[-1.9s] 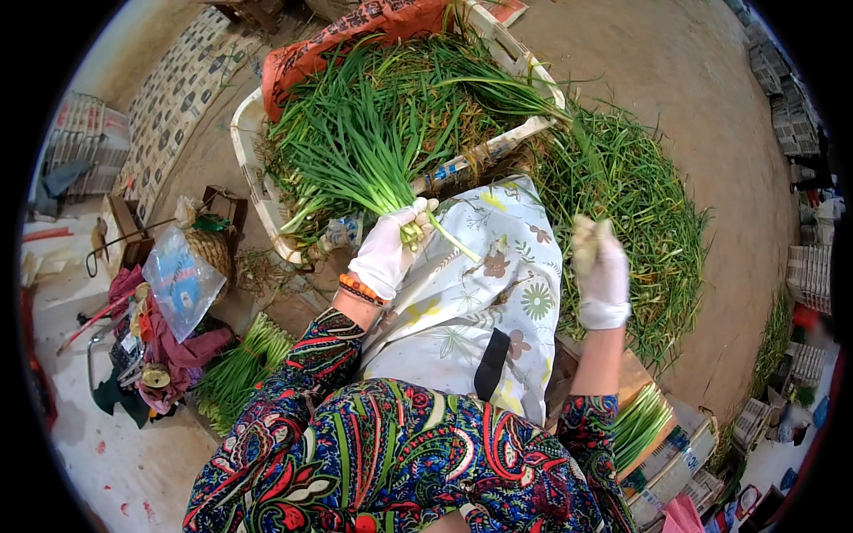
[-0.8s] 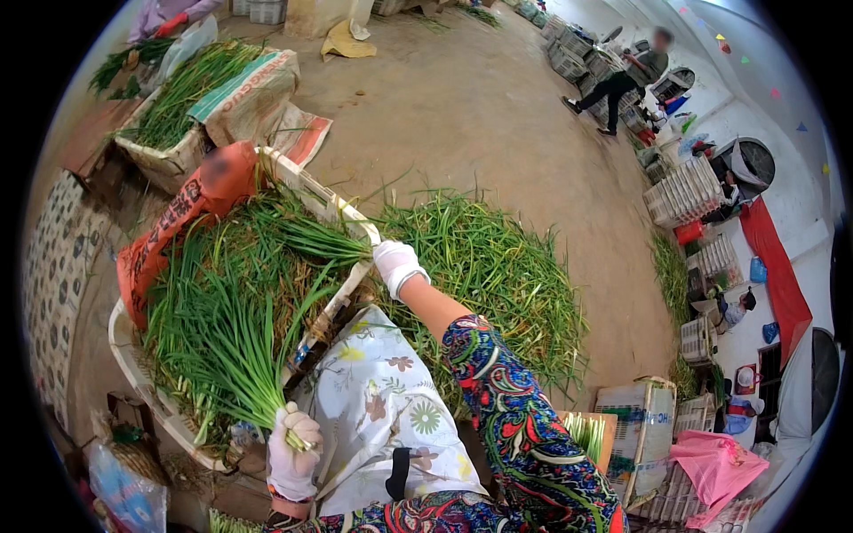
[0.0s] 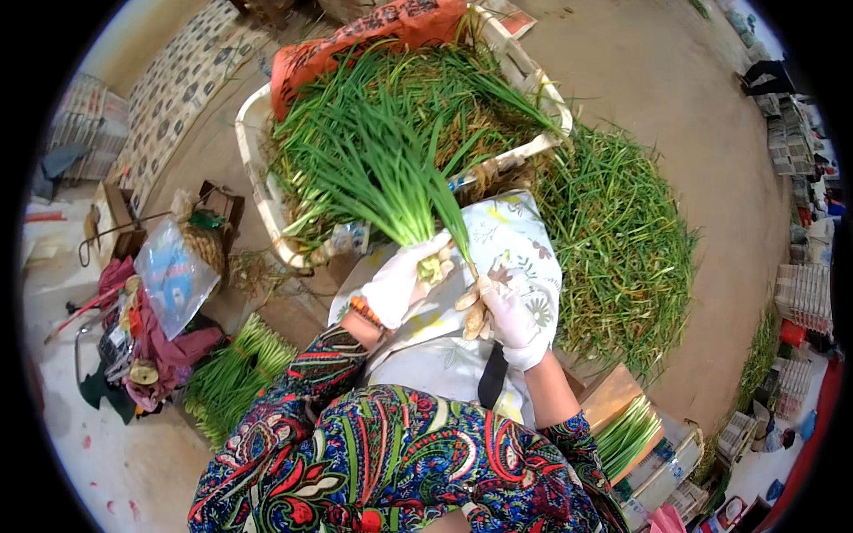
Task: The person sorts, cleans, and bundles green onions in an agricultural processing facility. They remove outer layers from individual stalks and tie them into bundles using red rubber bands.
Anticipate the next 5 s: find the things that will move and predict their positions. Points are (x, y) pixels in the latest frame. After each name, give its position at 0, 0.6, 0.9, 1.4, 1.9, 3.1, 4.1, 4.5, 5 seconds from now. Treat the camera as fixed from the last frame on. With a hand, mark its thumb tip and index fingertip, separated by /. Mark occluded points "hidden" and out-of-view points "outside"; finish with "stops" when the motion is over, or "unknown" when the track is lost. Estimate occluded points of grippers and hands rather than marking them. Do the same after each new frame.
bunch of cleaned green onions: (393, 189) (406, 194) (396, 183) (401, 186) (404, 198) (405, 184) (402, 167) (384, 189) (393, 179)
single green onion stalk: (449, 213) (457, 232) (448, 222) (450, 228) (449, 226) (452, 231) hidden hidden hidden
single green onion stalk: hidden hidden hidden hidden hidden hidden (537, 101) (500, 130) (500, 130)
single green onion stalk: hidden hidden hidden hidden hidden hidden (544, 100) (509, 131) (509, 131)
left hand: (442, 237)/(453, 238) (448, 242)/(458, 241) (439, 223)/(450, 221) (443, 229)/(456, 227) (444, 246)/(456, 247) (449, 226)/(462, 227) (409, 217)/(426, 215) (411, 230)/(426, 230) (417, 224)/(430, 228)
right hand: (487, 279)/(471, 303) (470, 254)/(467, 266) (492, 262)/(481, 275) (493, 259)/(451, 286) (459, 265)/(457, 270) (602, 285)/(598, 283) (575, 152)/(580, 166) (526, 228)/(522, 249) (521, 166)/(531, 171)

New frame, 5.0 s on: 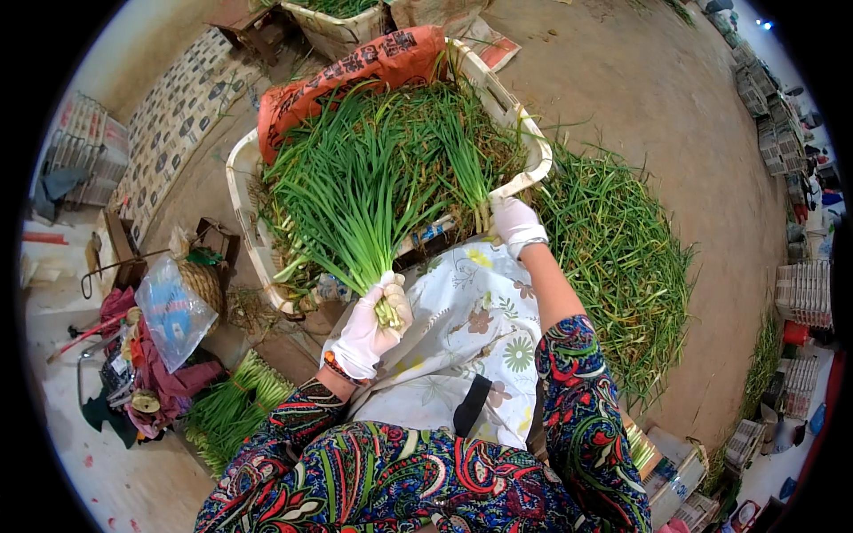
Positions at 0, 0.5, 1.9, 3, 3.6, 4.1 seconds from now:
bunch of cleaned green onions: (357, 233) (355, 243) (353, 238) (358, 237) (356, 239) (377, 243)
single green onion stalk: (467, 176) (467, 176) (400, 282) (403, 287) (404, 287) (414, 283)
left hand: (384, 276)/(396, 279) (383, 279)/(397, 276) (389, 279)/(397, 280) (399, 274)/(408, 273) (402, 277)/(411, 280) (413, 289)/(426, 288)
right hand: (487, 205)/(499, 208) (537, 231)/(532, 254) (424, 275)/(427, 272) (436, 309)/(432, 320) (446, 333)/(452, 301) (427, 338)/(424, 338)

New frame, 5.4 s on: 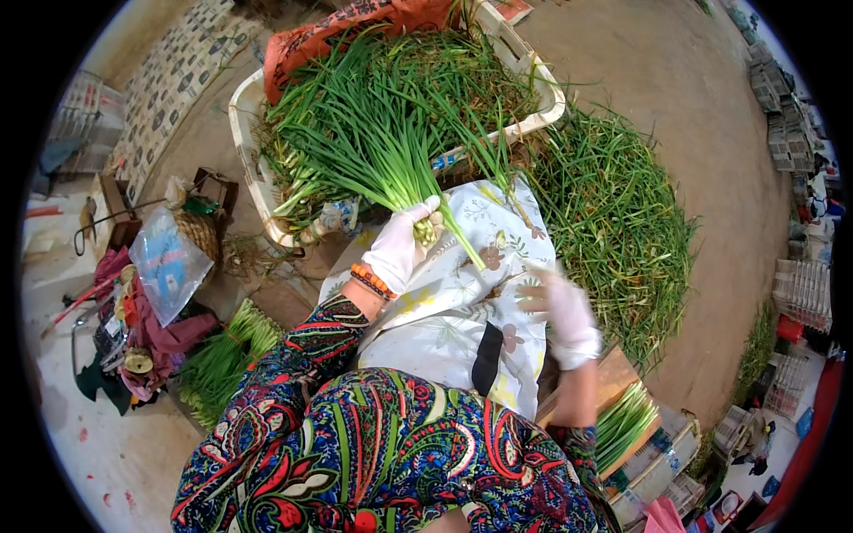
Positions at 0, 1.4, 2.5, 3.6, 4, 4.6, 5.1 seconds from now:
bunch of cleaned green onions: (392, 160) (410, 166) (405, 152) (397, 152) (393, 165) (353, 187) (467, 184)
single green onion stalk: (496, 173) (474, 179) (460, 197) (452, 203) hidden hidden hidden
left hand: (431, 199)/(444, 199) (457, 215)/(461, 214) (453, 197)/(463, 197) (444, 194)/(456, 195) (429, 218)/(441, 214) (386, 258)/(392, 236) (399, 300)/(412, 272)
right hand: (548, 272)/(531, 270) (476, 228)/(476, 245) (483, 248)/(493, 232) (608, 257)/(596, 262) (478, 225)/(470, 238) (400, 271)/(406, 279) (592, 176)/(580, 166)

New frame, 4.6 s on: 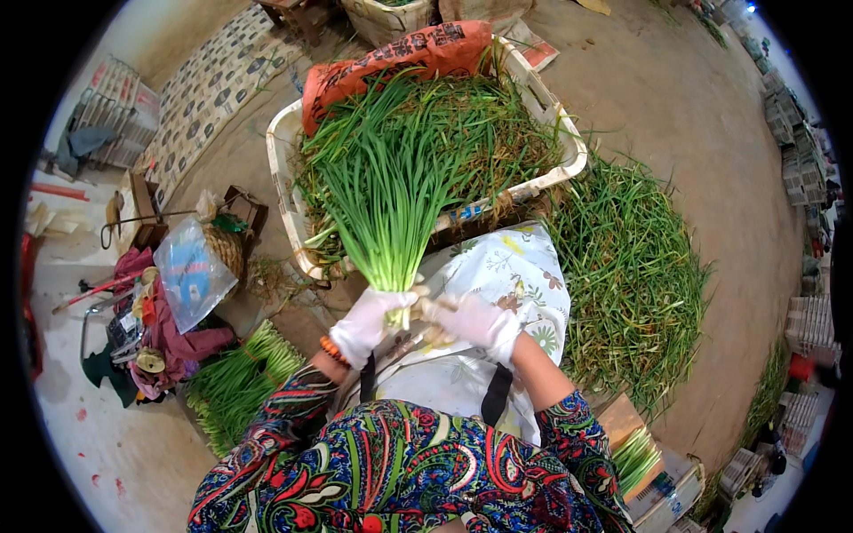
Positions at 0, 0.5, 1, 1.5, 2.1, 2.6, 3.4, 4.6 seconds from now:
bunch of cleaned green onions: (386, 229) (502, 237) (536, 251) (485, 293) (695, 368) outside (631, 504) (705, 467)
left hand: (412, 299)/(420, 278) (422, 339)/(436, 314) (457, 323)/(466, 311) (387, 362)/(399, 339) (497, 260)/(498, 264) (631, 404)/(655, 430) (606, 474)/(618, 494) (659, 513)/(691, 503)
right hand: (425, 311)/(429, 320) (610, 230)/(599, 220) (520, 326)/(558, 272) (428, 333)/(421, 256) (666, 422)/(686, 389) outside (620, 503)/(626, 502) (636, 497)/(674, 487)

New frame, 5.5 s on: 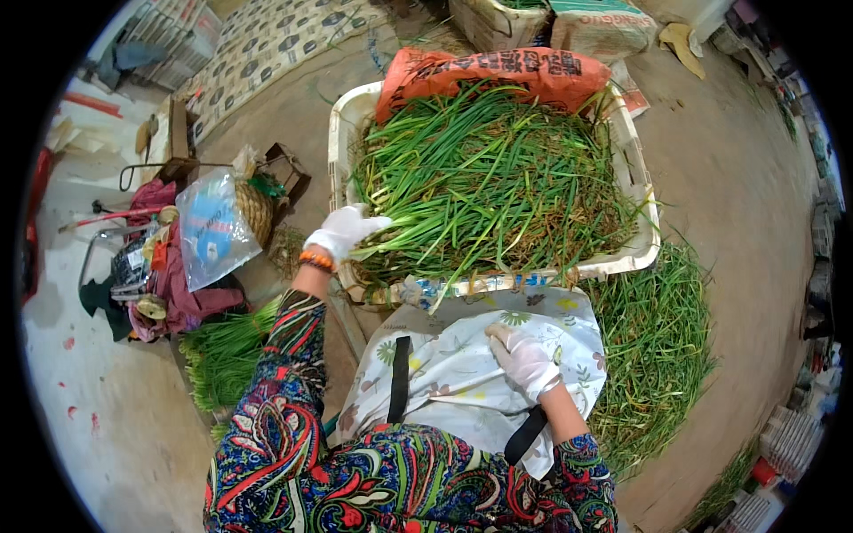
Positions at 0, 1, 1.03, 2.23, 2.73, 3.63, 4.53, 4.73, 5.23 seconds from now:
bunch of unpeeled green onions: hidden hidden hidden hidden hidden (458, 216) (453, 210) (470, 205) (451, 194)
left hand: (388, 221)/(365, 209) (425, 200)/(404, 191) (419, 201)/(400, 192) (432, 205)/(416, 198) (423, 203)/(421, 195) (421, 261)/(414, 202) (411, 248)/(406, 210) (412, 233)/(407, 203) (414, 223)/(409, 204)
right hand: (495, 342)/(493, 331) (517, 327)/(509, 316) (514, 328)/(507, 319) (511, 318)/(500, 310) (505, 313)/(494, 306) (510, 316)/(499, 309) (508, 318)/(499, 308) (510, 317)/(504, 308) (497, 287)/(486, 285)

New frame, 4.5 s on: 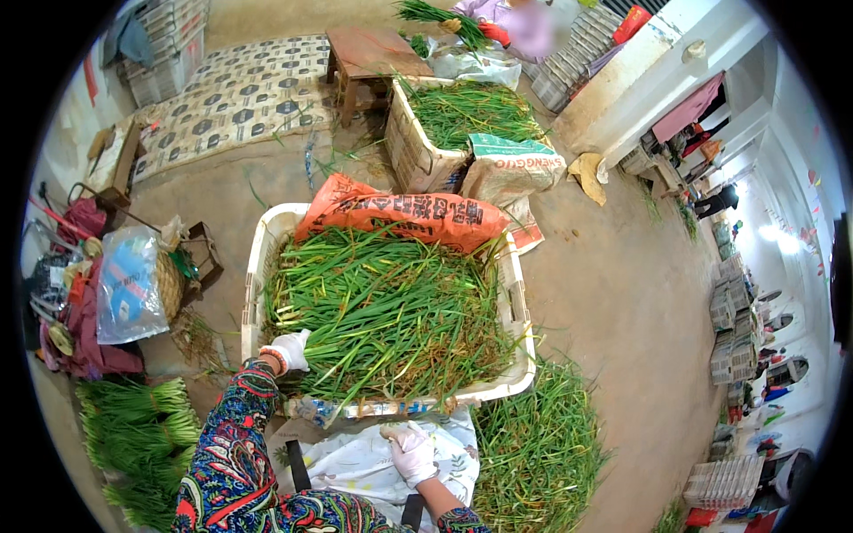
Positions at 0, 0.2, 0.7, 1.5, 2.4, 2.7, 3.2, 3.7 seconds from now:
bunch of unpeeled green onions: (346, 340) (363, 338) (348, 331) (361, 381) (411, 399) (485, 373) (501, 330) (460, 380)
left hand: (306, 369)/(305, 333) (309, 357)/(307, 328) (314, 352)/(311, 333) (324, 423)/(330, 411) (390, 448)/(384, 422) (336, 362)/(336, 341) (287, 365)/(295, 329) (288, 379)/(290, 339)
right hand: (393, 440)/(384, 432) (394, 439)/(389, 431) (383, 414)/(373, 412) (361, 404)/(359, 402) (424, 440)/(409, 432) (515, 409)/(481, 399) (520, 387)/(507, 385) (480, 420)/(464, 415)

